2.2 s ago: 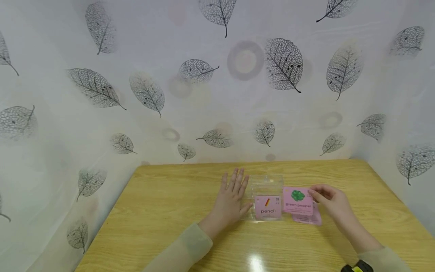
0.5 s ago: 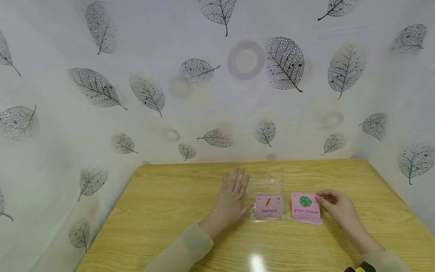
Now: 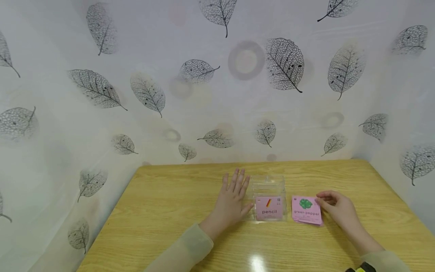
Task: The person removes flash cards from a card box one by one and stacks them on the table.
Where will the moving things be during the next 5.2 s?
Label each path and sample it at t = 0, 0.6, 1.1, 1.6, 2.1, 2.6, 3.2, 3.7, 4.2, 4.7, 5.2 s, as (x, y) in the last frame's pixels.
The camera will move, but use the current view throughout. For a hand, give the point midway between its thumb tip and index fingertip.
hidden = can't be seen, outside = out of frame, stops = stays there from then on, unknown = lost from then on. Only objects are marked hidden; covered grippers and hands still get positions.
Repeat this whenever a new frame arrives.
pink green pepper flash card: (307, 209) (300, 214) stops
right hand: (317, 198) (316, 198) (314, 197) (309, 197) (302, 197) (297, 197) (293, 199) (289, 200) (286, 201) (282, 202) (281, 199)

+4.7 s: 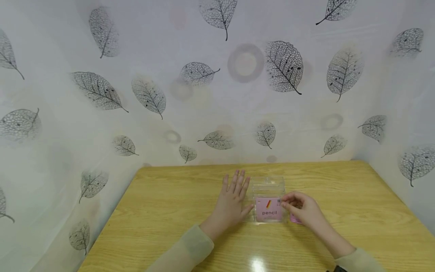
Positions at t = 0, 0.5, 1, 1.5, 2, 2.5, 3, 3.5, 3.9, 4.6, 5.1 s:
pink pencil flash card: (269, 209) (269, 209) (269, 209) (269, 209) (269, 209) (270, 209) (271, 209) (273, 207) (273, 205) (276, 201) (280, 200)
right hand: (282, 203) (281, 200) (281, 200) (281, 201) (280, 202) (280, 201) (281, 200) (284, 198) (284, 196) (288, 192) (293, 191)

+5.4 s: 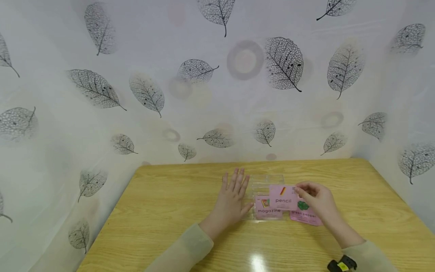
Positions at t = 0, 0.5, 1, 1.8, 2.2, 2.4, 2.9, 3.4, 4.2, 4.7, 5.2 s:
pink pencil flash card: (283, 197) (289, 197) (295, 197) (304, 197) (306, 200) (305, 202) (305, 205) (306, 206) (305, 205) (306, 206) (304, 209)
right hand: (296, 189) (302, 188) (308, 187) (318, 187) (319, 190) (319, 192) (318, 194) stops

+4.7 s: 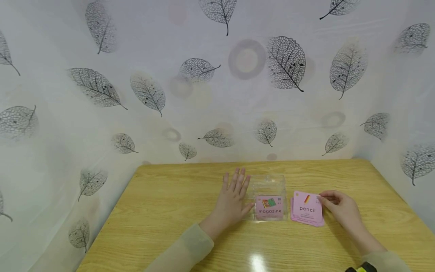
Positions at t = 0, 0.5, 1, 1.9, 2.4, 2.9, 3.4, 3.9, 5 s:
right hand: (320, 196) (321, 197) (320, 197) (317, 195) (314, 194) (310, 195) (305, 195) (301, 196) (292, 199)

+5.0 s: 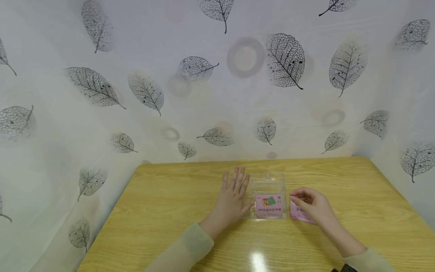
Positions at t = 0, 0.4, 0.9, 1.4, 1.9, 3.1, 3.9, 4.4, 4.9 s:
right hand: (291, 197) (289, 197) (288, 197) (288, 198) (285, 199) stops

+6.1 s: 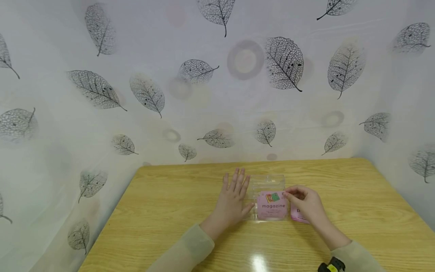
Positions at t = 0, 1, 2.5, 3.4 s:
pink magazine flash card: (273, 203) (280, 199) (296, 198) (305, 201)
right hand: (285, 193) (292, 189) (309, 188) (318, 190)

